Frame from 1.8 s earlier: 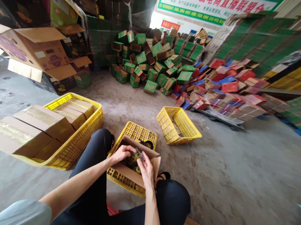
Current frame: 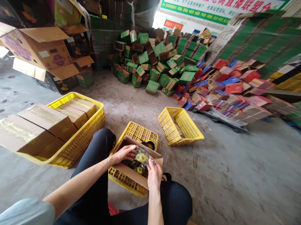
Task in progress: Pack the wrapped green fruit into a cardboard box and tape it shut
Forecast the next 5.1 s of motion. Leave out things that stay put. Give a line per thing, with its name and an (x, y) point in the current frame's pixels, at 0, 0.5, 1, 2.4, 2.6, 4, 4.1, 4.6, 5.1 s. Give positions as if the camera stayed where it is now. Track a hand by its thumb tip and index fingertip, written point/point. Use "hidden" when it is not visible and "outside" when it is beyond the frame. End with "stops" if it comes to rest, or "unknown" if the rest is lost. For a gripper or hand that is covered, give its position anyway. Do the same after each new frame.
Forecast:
left hand: (136, 146)/(138, 147) (137, 157)/(140, 156) (137, 155)/(137, 154) unknown
right hand: (150, 158)/(149, 156) (152, 157)/(149, 152) (152, 157)/(146, 153) (146, 157)/(140, 157) (146, 157)/(140, 155) (145, 158)/(143, 154) (146, 158)/(143, 155) (147, 158)/(146, 155) (146, 158)/(146, 153)

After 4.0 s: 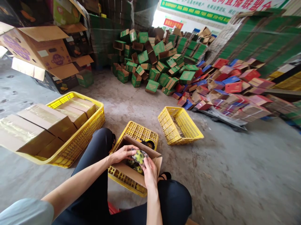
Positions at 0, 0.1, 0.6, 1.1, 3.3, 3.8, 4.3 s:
plastic-wrapped green fruit: (140, 157) (140, 157) (141, 157) (140, 155) (135, 159) (139, 159) (144, 163)
left hand: (136, 152)/(138, 150) (136, 153)/(139, 150) (137, 154)/(139, 148) (137, 154)/(140, 150) (129, 161)/(130, 158) (134, 161)/(140, 154) (140, 172)/(141, 168)

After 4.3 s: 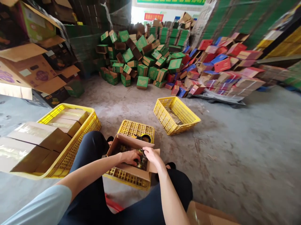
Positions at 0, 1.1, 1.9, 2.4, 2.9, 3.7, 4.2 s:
left hand: (138, 167)/(140, 162) (121, 160)/(130, 149) (122, 155)/(126, 152) (120, 157)/(125, 152) (134, 155)/(136, 151) (131, 161)/(139, 157) unknown

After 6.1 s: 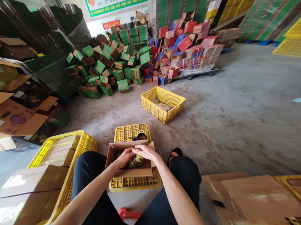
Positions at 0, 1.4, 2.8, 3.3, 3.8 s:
left hand: (139, 152)/(139, 152) (143, 162)/(145, 158) (127, 167)/(133, 157) (129, 165)/(129, 160) (129, 168)/(134, 154)
right hand: (134, 150)/(135, 152) (143, 146)/(141, 151) unknown

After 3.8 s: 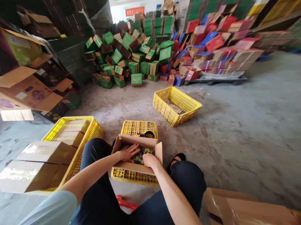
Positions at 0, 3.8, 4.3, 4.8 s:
left hand: (132, 162)/(139, 151) (120, 150)/(120, 143) (122, 151)/(124, 146) (122, 153)/(125, 147)

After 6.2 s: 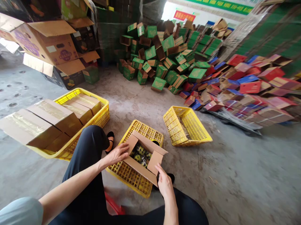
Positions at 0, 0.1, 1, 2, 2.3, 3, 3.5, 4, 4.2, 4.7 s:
left hand: (128, 153)/(131, 148) (128, 153)/(130, 148) (125, 151)/(127, 147) (126, 147)/(126, 136) (126, 148)/(128, 138) (126, 148)/(129, 139) (127, 148)/(128, 140) (126, 148)/(128, 138) (127, 148)/(129, 137) (129, 145)/(130, 139)

